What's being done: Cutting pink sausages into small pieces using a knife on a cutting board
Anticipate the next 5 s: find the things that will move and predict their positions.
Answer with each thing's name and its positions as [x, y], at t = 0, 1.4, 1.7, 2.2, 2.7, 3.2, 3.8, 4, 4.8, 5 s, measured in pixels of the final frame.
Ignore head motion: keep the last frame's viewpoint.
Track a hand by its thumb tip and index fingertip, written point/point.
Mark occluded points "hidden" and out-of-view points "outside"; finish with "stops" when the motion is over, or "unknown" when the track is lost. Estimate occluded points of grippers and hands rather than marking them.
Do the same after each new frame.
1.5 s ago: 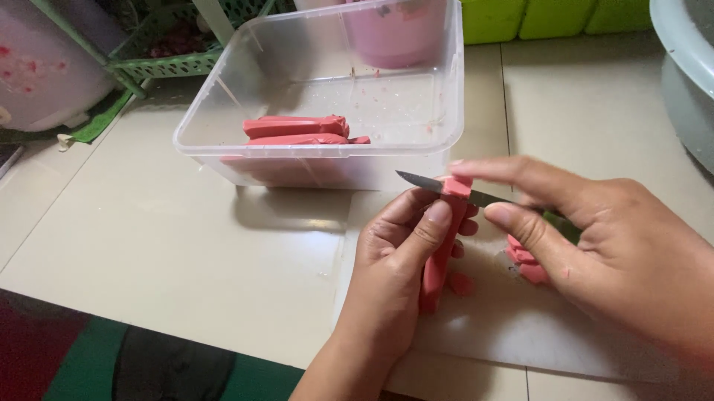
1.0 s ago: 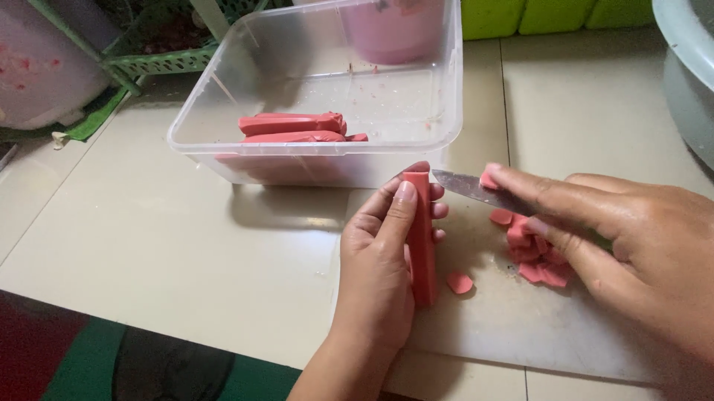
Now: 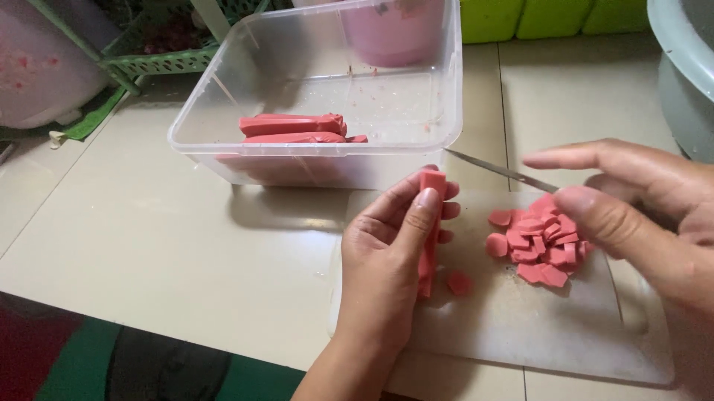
green-handled knife: [541, 186] [498, 208] [499, 203] [529, 202] [545, 220] [579, 208] [506, 210] [510, 213] [509, 212] [504, 212]
pink sausage stick: [430, 238] [440, 250] [444, 249] [420, 235] [417, 234] [427, 230] [445, 240] stops
left hand: [433, 191]/[445, 177] [452, 200]/[468, 181] [454, 205]/[470, 190] [412, 186]/[426, 171] [409, 187]/[419, 170] [422, 189]/[438, 180] [449, 202]/[467, 184] [450, 204]/[471, 188] [457, 205]/[474, 193] [452, 201]/[470, 182]
right hand: [567, 193]/[524, 164] [495, 213]/[464, 163] [496, 214]/[468, 169] [530, 212]/[488, 174] [551, 248]/[491, 218] [579, 224]/[563, 179] [512, 220]/[467, 174] [509, 223]/[464, 177] [508, 225]/[459, 178] [500, 228]/[462, 164]

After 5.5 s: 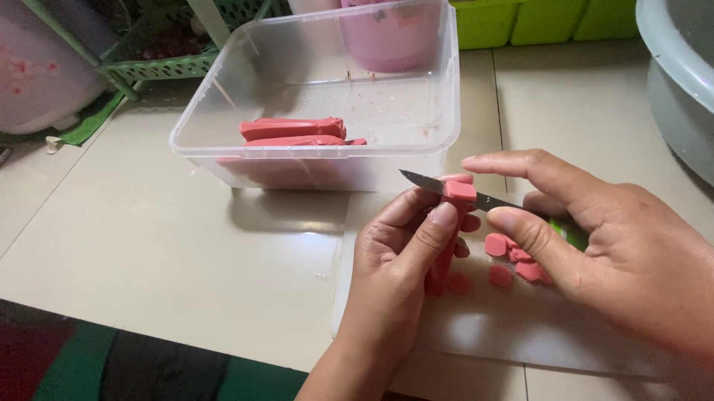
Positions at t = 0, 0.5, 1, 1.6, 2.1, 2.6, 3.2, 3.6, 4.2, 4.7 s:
green-handled knife: [502, 205] [537, 201] [547, 223] [540, 199] [502, 213] [500, 215] [500, 204] [514, 206] [535, 210] [571, 215]
pink sausage stick: [446, 247] [422, 234] [413, 228] [442, 234] [448, 246] [446, 248] [446, 247] [424, 234] [422, 233] [427, 226]
left hand: [449, 208]/[469, 189] [418, 192]/[438, 186] [402, 191]/[421, 182] [442, 203]/[454, 180] [455, 205]/[470, 192] [452, 206]/[467, 187] [449, 207]/[470, 194] [424, 191]/[440, 187] [419, 189]/[436, 190] [417, 191]/[430, 162]
right hand: [500, 223]/[462, 171] [535, 213]/[482, 170] [534, 266]/[495, 228] [553, 206]/[524, 152] [503, 226]/[452, 182] [498, 228]/[454, 184] [495, 221]/[474, 166] [545, 223]/[480, 179] [539, 243]/[499, 215] [573, 235]/[551, 173]

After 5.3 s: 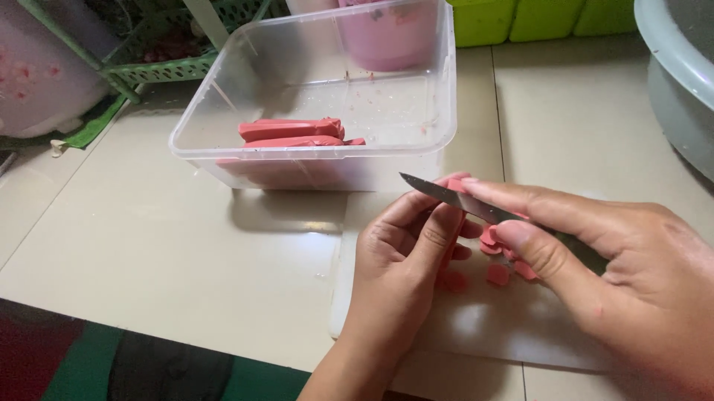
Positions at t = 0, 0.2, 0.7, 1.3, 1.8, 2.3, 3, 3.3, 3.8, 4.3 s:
green-handled knife: [504, 217] [501, 216] [500, 218] [496, 207] [523, 196] [523, 212] [553, 209] [524, 201] [500, 216] [494, 219]
pink sausage stick: [453, 237] [451, 239] [450, 242] [445, 241] [425, 234] [421, 232] [426, 233] [443, 234] [449, 241] [445, 241]
left hand: [452, 206]/[470, 179] [448, 204]/[468, 179] [448, 202]/[472, 182] [442, 203]/[466, 181] [422, 194]/[440, 176] [417, 189]/[439, 186] [424, 197]/[439, 176] [444, 204]/[458, 185] [451, 205]/[471, 193] [446, 203]/[465, 185]
right hand: [503, 231]/[460, 184] [501, 233]/[459, 183] [499, 233]/[452, 181] [492, 223]/[466, 164] [522, 211]/[491, 168] [544, 244]/[478, 220] [543, 225]/[535, 171] [531, 213]/[504, 173] [497, 229]/[450, 183] [491, 234]/[450, 182]

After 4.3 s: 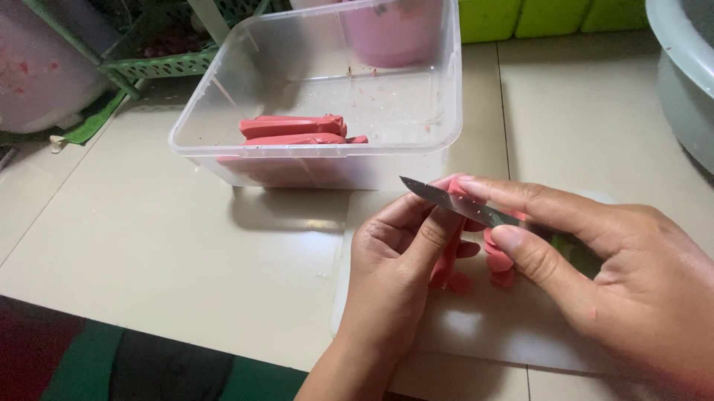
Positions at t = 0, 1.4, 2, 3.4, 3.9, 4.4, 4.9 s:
green-handled knife: [502, 219] [530, 205] [531, 207] [505, 221] [504, 218] [521, 209] [552, 212]
pink sausage stick: [451, 242] [431, 231] [444, 230] [456, 246] [454, 247] [445, 237] [437, 230]
left hand: [452, 204]/[471, 184] [425, 192]/[438, 169] [450, 200]/[454, 176] [463, 210]/[479, 204] [461, 212]/[477, 198] [444, 203]/[450, 189] [437, 193]/[456, 179]
right hand: [498, 235]/[456, 182] [543, 225]/[493, 171] [553, 245]/[496, 200] [506, 232]/[457, 191] [501, 228]/[484, 179] [519, 222]/[485, 183] [568, 246]/[515, 204]

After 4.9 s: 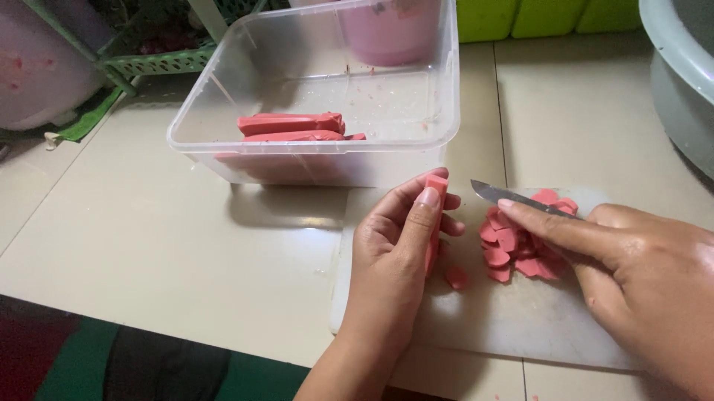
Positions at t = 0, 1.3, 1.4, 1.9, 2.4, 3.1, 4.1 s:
green-handled knife: [547, 208] [507, 218] [505, 216] [498, 212] [494, 211] [493, 212] [523, 194]
pink sausage stick: [435, 226] [465, 241] [464, 241] [458, 238] [459, 237] [459, 235] [447, 231]
left hand: [435, 189]/[453, 176] [470, 209]/[489, 207] [468, 209]/[486, 206] [461, 204]/[479, 203] [462, 204]/[480, 203] [460, 204]/[480, 193] [445, 200]/[458, 181]
right hand: [562, 242]/[511, 201] [509, 228]/[465, 188] [508, 224]/[465, 188] [501, 224]/[459, 185] [495, 219]/[459, 185] [491, 221]/[461, 185] [518, 208]/[490, 175]

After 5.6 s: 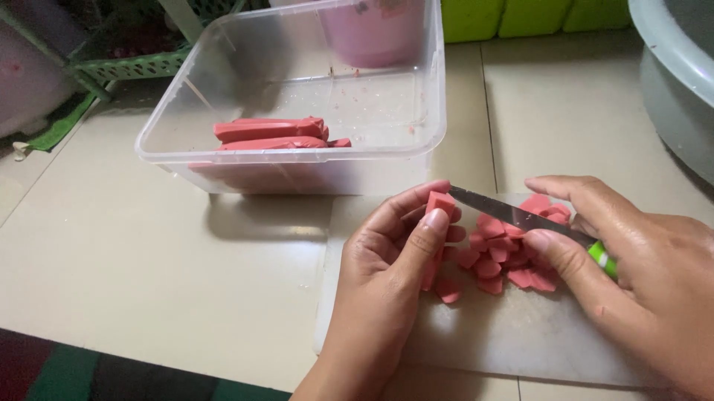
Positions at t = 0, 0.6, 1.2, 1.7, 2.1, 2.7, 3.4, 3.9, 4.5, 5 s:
green-handled knife: [541, 224] [503, 234] [503, 248] [497, 248] [499, 249] [492, 236] [527, 233] [533, 234] [488, 245] [492, 248]
pink sausage stick: [437, 244] [449, 244] [457, 264] [454, 269] [453, 272] [453, 269] [424, 247] [426, 238] [447, 243] [447, 251]
left hand: [440, 216]/[451, 190] [452, 218]/[466, 196] [466, 235]/[486, 221] [466, 236]/[485, 218] [465, 237]/[482, 236] [461, 240]/[478, 221] [425, 215]/[434, 199] [425, 213]/[428, 176] [449, 231]/[463, 201] [449, 232]/[462, 209]
right hand: [541, 239]/[535, 192] [504, 254]/[468, 211] [505, 267]/[461, 217] [497, 266]/[462, 205] [499, 267]/[451, 217] [494, 253]/[457, 206] [546, 264]/[486, 217] [544, 262]/[519, 186] [486, 266]/[461, 214] [494, 269]/[458, 214]

